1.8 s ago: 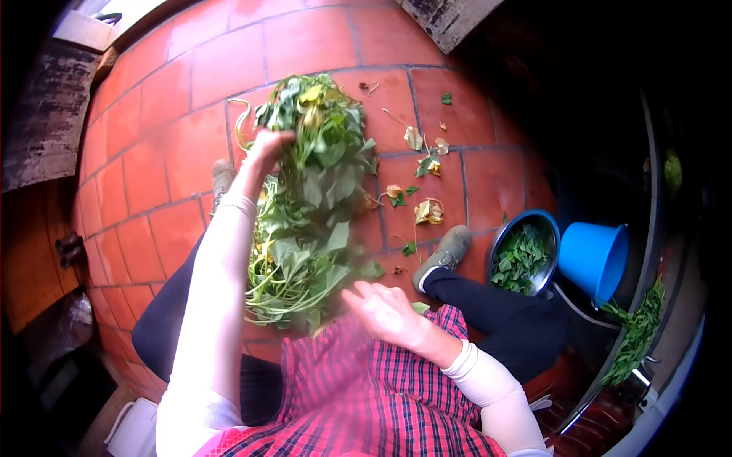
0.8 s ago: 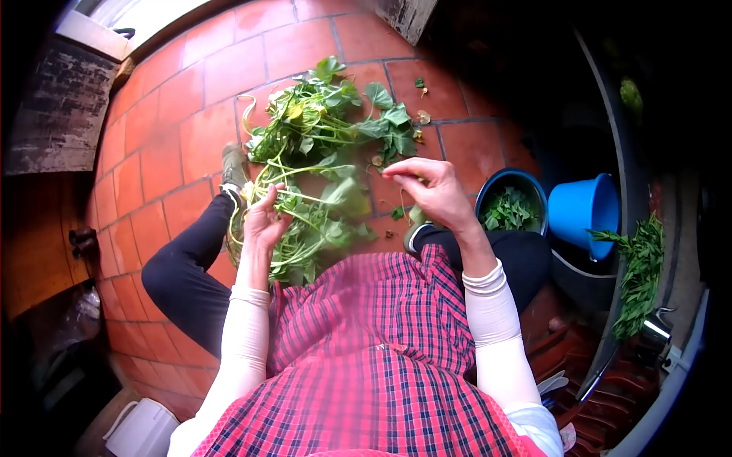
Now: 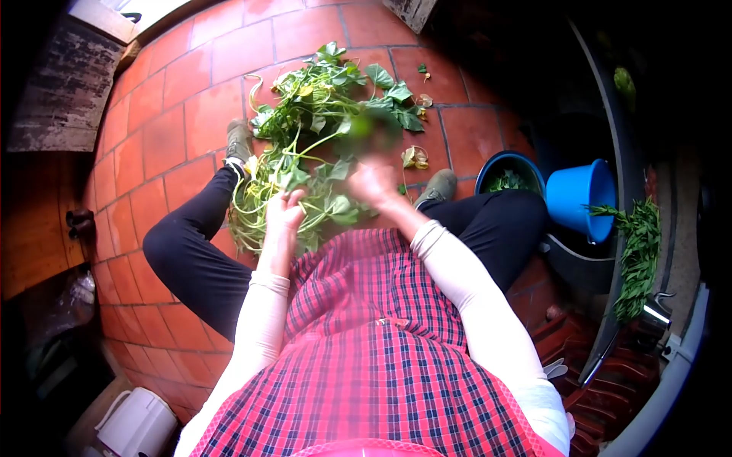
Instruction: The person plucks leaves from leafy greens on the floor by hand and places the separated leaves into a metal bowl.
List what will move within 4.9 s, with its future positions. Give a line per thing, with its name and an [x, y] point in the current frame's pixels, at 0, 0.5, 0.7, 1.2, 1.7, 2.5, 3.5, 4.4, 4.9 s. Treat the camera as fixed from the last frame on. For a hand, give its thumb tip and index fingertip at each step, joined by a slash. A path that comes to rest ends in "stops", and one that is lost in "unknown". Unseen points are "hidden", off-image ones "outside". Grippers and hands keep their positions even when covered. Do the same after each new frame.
bunch of leafy green vines: [307, 171] [296, 172] [295, 165] [298, 160] [298, 162] [295, 155] [310, 133] [310, 158] [295, 157]
handful of green leaves: hidden hidden hidden hidden hidden hidden hidden [430, 177] [361, 213]
left hand: [283, 186]/[283, 180] [267, 181]/[263, 193] [266, 183]/[262, 194] [267, 184]/[266, 194] [280, 188]/[287, 194] [250, 209]/[257, 210] [342, 132]/[344, 130] [310, 172]/[318, 163] [331, 178]/[338, 175]
right hand: [360, 178]/[365, 177] [314, 202]/[312, 198] [312, 214]/[312, 219] [334, 165]/[335, 155] [316, 210]/[315, 215] [343, 159]/[347, 158] [334, 112]/[340, 115] [399, 126]/[396, 130] [344, 177]/[343, 179]

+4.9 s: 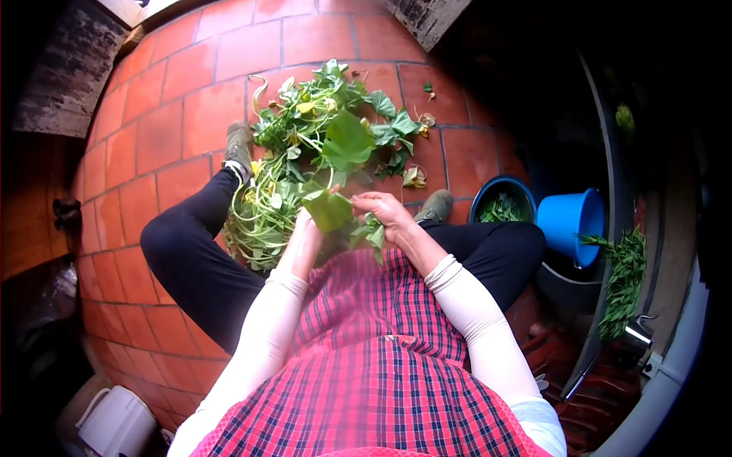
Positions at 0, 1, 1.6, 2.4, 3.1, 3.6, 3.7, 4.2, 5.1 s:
bunch of leafy green vines: [303, 171] [306, 176] [307, 172] [311, 171] [320, 168] [331, 163] [342, 162] [359, 167] [352, 146]
handful of green leaves: [369, 234] [374, 246] [399, 217] [356, 247] hidden hidden hidden [531, 194] [501, 216]
left hand: [337, 195]/[344, 192] [339, 194]/[349, 195] [324, 192]/[335, 184] [328, 189]/[328, 185] [326, 192]/[326, 190] [341, 187]/[342, 185] [348, 184]/[350, 182] [292, 183]/[296, 173] [345, 111]/[344, 116]
right hand: [355, 197]/[352, 199] [357, 213]/[350, 214] [394, 186]/[392, 188] [339, 217]/[340, 217] [366, 200]/[359, 185] [394, 204]/[400, 203] [403, 202]/[409, 199] [517, 155]/[516, 155] [507, 221]/[508, 212]

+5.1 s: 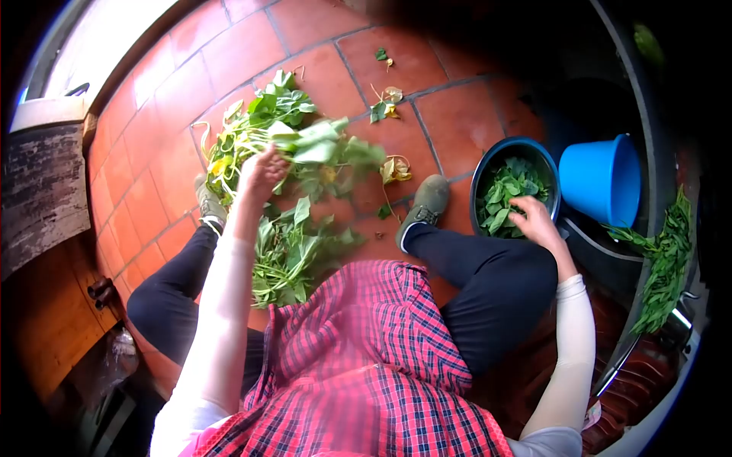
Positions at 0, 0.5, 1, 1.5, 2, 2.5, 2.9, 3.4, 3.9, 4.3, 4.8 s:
bunch of leafy green vines: [292, 183] [256, 226] [255, 216] [263, 215] [259, 220] [281, 195] [279, 204] [254, 278] [231, 328] [242, 272] [250, 266]
handful of green leaves: hidden hidden hidden hidden hidden hidden [431, 278] [428, 323] [300, 407] [339, 305] [369, 296]
left hand: [269, 147]/[273, 151] [248, 205]/[255, 195] [250, 212]/[251, 201] [234, 212]/[237, 204] [274, 228]/[276, 205] [326, 207]/[327, 188] [332, 221]/[326, 214] [309, 317]/[316, 294] [320, 321]/[318, 301] [323, 321]/[323, 299] [330, 320]/[324, 318]
right hand: [512, 215]/[512, 200] [332, 256]/[325, 245] [285, 241]/[285, 233] [291, 235]/[290, 226] [293, 266]/[296, 265] [326, 309]/[321, 300] [408, 248]/[415, 224] [429, 274]/[418, 265] [277, 396]/[261, 383] [332, 321]/[330, 295] [344, 321]/[348, 317]

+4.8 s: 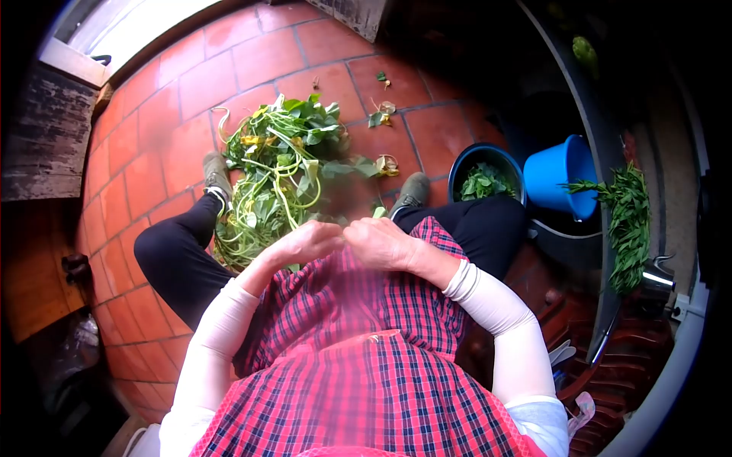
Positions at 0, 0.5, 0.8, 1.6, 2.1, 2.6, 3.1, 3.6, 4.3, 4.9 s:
bunch of leafy green vines: [280, 181] [306, 163] [286, 186] [292, 179] [293, 159] [280, 178] stops
handful of green leaves: [379, 215] [429, 147] [491, 176] [483, 192] hidden hidden hidden hidden hidden hidden
handful of green leaves: hidden hidden hidden hidden hidden hidden [381, 146] [362, 174] [334, 214] [333, 224]
left hand: [342, 239]/[334, 243] [308, 226]/[300, 230] [235, 261]/[239, 247] [293, 178]/[291, 177] [294, 175]/[295, 161] [275, 214]/[286, 197] [275, 196]/[280, 193] [280, 188]/[285, 185] [290, 202]/[297, 196] [298, 211]/[300, 206]
right hand: [354, 242]/[357, 239] [425, 136]/[426, 136] [484, 155]/[487, 147] [492, 182]/[509, 161] [439, 108]/[435, 96] [344, 176]/[334, 171] [371, 102]/[366, 104] [324, 151]/[321, 148] [300, 188]/[305, 202] [303, 196]/[311, 205]

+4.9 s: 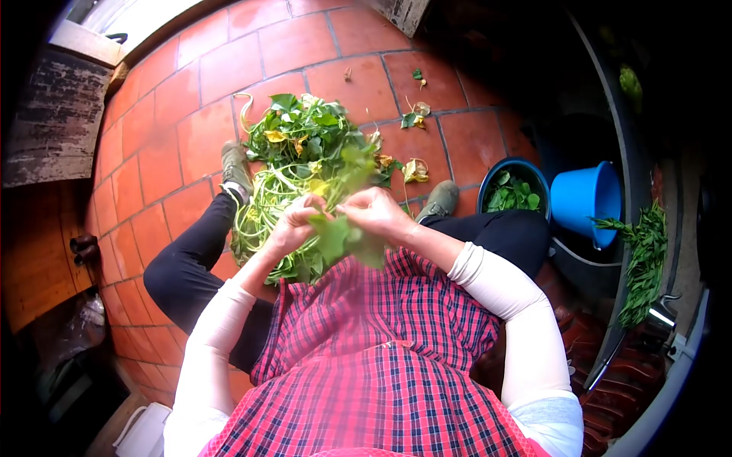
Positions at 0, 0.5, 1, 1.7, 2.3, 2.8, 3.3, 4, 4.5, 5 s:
bunch of leafy green vines: [309, 189] [311, 183] [302, 186] [307, 186] [298, 205] [307, 214] [297, 211] [300, 206] [305, 199] [306, 191]
handful of green leaves: [366, 246] [387, 220] [401, 202] hidden hidden [404, 207] [395, 223] [351, 190] [536, 174] [513, 193]
left hand: [329, 226]/[331, 221] [323, 235]/[332, 225] [299, 290]/[300, 287] [307, 203]/[301, 194] [292, 249]/[301, 233] [302, 282]/[308, 270] [294, 272]/[303, 253] [311, 222]/[316, 220] [257, 218]/[268, 218] [302, 295]/[299, 285]
right hand: [337, 213]/[344, 222] [358, 214]/[360, 215] [372, 178]/[382, 179] [352, 229]/[354, 220] [355, 217]/[350, 213] [358, 227]/[345, 224] [351, 244]/[352, 242] [328, 212]/[333, 211] [516, 161]/[518, 163] [504, 163]/[503, 144]

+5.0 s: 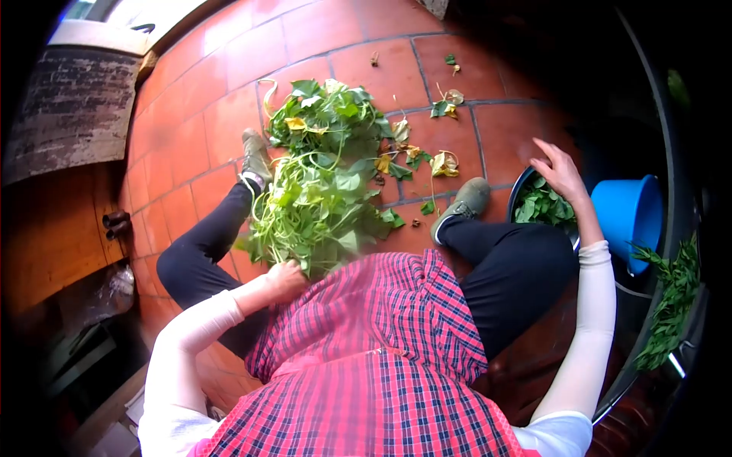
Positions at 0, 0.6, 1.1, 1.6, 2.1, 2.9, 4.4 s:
bunch of leafy green vines: [318, 183] [319, 165] [313, 144] [323, 174] [338, 169] [329, 165] [305, 213]
left hand: [305, 289]/[304, 279] [312, 227]/[301, 194] [312, 227]/[303, 197] [318, 226]/[313, 204] [340, 150]/[343, 148] [351, 150]/[352, 144] [310, 256]/[315, 261]
right hand: [536, 167]/[537, 144] [361, 113]/[380, 102] [343, 72]/[347, 53] [367, 175]/[365, 170] [387, 207]/[387, 205] [396, 217]/[392, 205] [448, 195]/[443, 206]

